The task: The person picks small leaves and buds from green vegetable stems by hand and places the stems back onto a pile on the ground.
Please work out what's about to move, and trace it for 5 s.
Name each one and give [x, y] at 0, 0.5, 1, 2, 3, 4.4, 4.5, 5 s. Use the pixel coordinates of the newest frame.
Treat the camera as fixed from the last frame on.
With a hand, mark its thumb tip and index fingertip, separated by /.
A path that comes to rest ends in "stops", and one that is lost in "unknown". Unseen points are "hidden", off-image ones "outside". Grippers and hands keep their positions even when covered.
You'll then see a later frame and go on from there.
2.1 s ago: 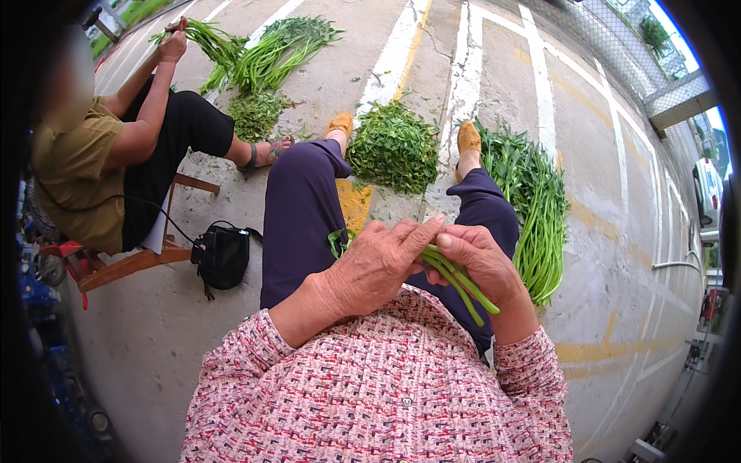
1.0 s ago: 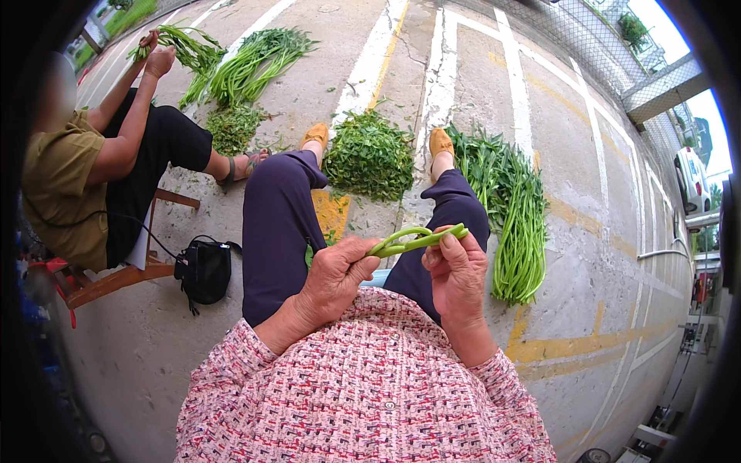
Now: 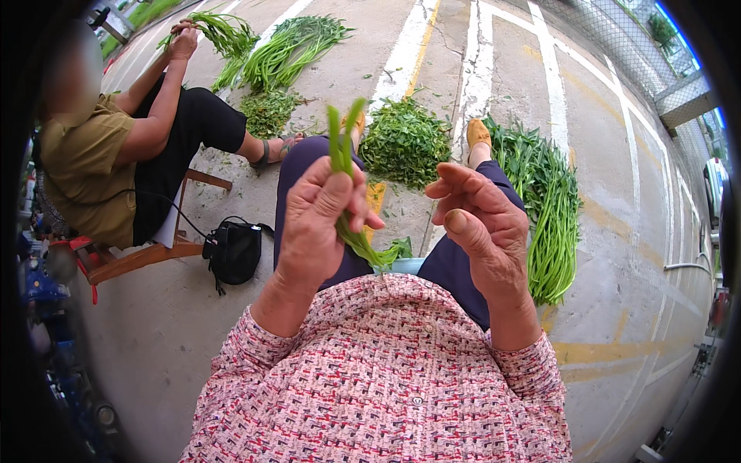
small bunch of green water spinach stems: [346, 214] [248, 220] [242, 220] [223, 264] [225, 272] [225, 240] [229, 240] [240, 238]
left hand: [342, 179]/[363, 180] [187, 166]/[208, 163] [183, 169]/[202, 163] [167, 261]/[197, 262] [163, 274]/[191, 272] [158, 199]/[175, 190] [160, 198]/[177, 190] [177, 191]/[194, 185]
right hand: [452, 213]/[442, 176] [466, 242]/[455, 234] [440, 253]/[431, 247] [412, 246]/[407, 238] [393, 236]/[393, 240] [377, 251]/[375, 243] [370, 250]/[365, 239] [358, 251]/[359, 241]

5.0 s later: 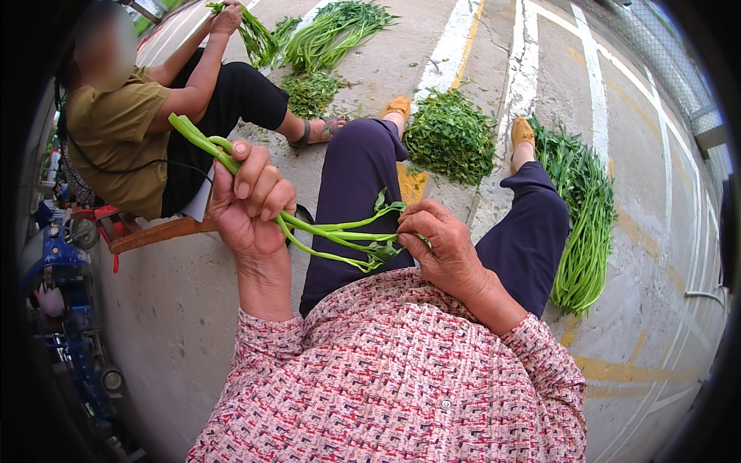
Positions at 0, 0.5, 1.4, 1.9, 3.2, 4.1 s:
small bunch of green water spinach stems: [282, 215] [287, 215] [274, 213] [270, 214] stops
left hand: [216, 161]/[237, 155] [223, 158]/[246, 152] [197, 162]/[216, 153] [188, 164]/[211, 152] [188, 171]/[206, 162] unknown
right hand: [405, 239]/[407, 230] [413, 240]/[417, 234] [455, 253]/[442, 248] [452, 258]/[440, 253] [410, 241]/[409, 229] [436, 245]/[430, 249]

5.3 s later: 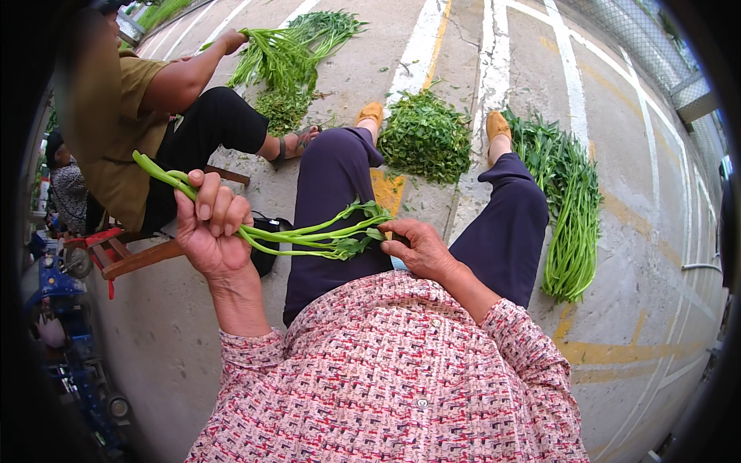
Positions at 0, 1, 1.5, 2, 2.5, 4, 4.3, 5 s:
small bunch of green water spinach stems: [250, 231] [255, 235] [263, 234] [272, 233] [267, 233] [282, 237] [290, 237] [301, 241]
left hand: [174, 190]/[194, 180] [180, 193]/[199, 182] [190, 187]/[212, 179] [202, 187]/[223, 179] [195, 186]/[217, 178] [212, 185]/[237, 179] unknown
right hand: [389, 242]/[384, 233] [410, 226]/[405, 236] [385, 245]/[381, 232] [396, 242]/[395, 243] [403, 232]/[398, 233] [400, 239]/[394, 239] [393, 246]/[384, 247] [406, 238]/[408, 250]

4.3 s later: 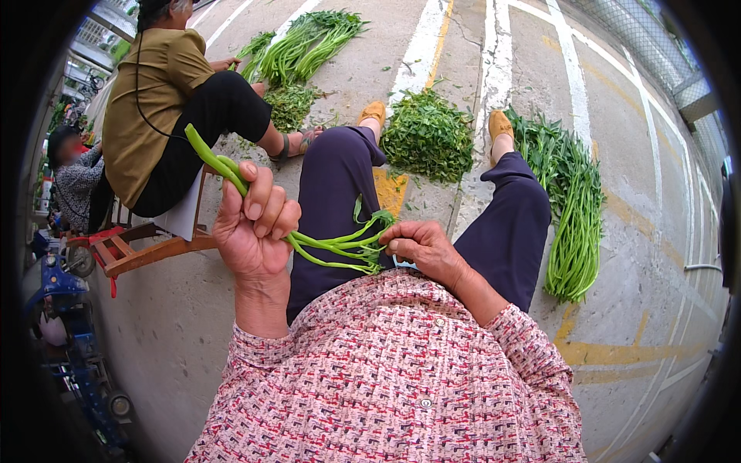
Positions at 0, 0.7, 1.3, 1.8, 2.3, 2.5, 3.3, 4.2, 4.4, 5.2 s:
small bunch of green water spinach stems: [291, 235] [301, 238] [299, 237] [306, 236] [308, 238] [311, 239] [276, 244] [310, 220] [324, 213] [385, 212]
right hand: [394, 244]/[385, 245] [408, 236]/[409, 249] [393, 238]/[387, 238] [392, 247]/[389, 249] [393, 243]/[385, 242] [386, 250]/[382, 248] [426, 221]/[428, 231] [435, 220]/[430, 220] [434, 219]/[430, 221] [411, 178]/[396, 180]

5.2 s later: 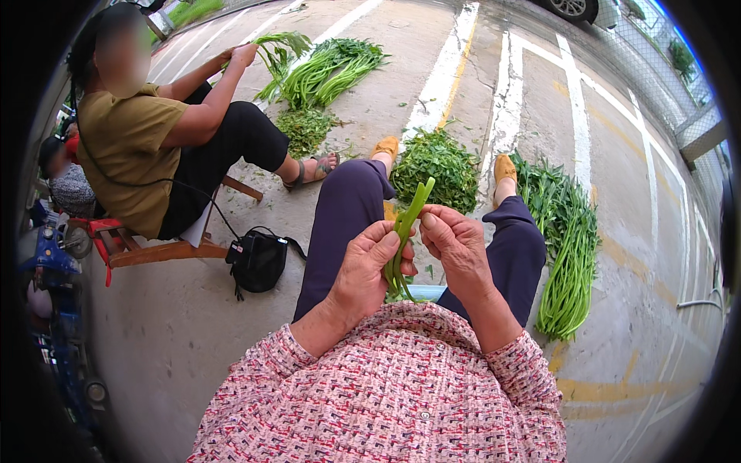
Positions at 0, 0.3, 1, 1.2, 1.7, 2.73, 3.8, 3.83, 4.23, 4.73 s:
small bunch of green water spinach stems: [399, 245] [407, 252] [410, 257] [394, 255] [336, 222] [317, 224] [413, 248] stops
left hand: [394, 232]/[409, 230] [405, 237]/[419, 237] [409, 242]/[429, 245] [395, 232]/[410, 232] [309, 186]/[325, 182] [281, 193]/[297, 183] [415, 250]/[426, 258] [416, 252]/[428, 259] [419, 255]/[435, 261] [418, 252]/[436, 255]
right hand: [427, 218]/[412, 218] [426, 218]/[414, 222] [432, 218]/[418, 231] [430, 216]/[415, 225] [473, 242]/[461, 242] [462, 202]/[460, 200] [467, 224]/[449, 192] [470, 222]/[453, 191] [468, 232]/[463, 225] [471, 223]/[461, 219]

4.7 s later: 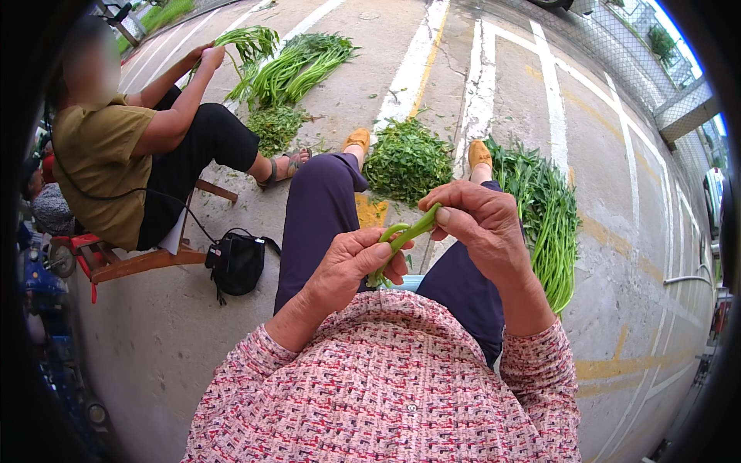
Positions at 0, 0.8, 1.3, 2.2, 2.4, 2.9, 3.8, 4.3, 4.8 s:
small bunch of green water spinach stems: [387, 244] [398, 249] [408, 256] [405, 268] [402, 268] [402, 270] [403, 273] [384, 274] [400, 266]
left hand: [389, 243]/[409, 245] [403, 260]/[409, 244] [397, 255]/[409, 243] [407, 268]/[405, 253] [402, 269]/[404, 246] [402, 267]/[405, 246] [394, 273]/[410, 265] [370, 234]/[363, 238] [412, 271]/[413, 248]
right hand: [440, 210]/[430, 207] [444, 232]/[435, 225] [442, 242]/[438, 234] [430, 259]/[428, 248] stops

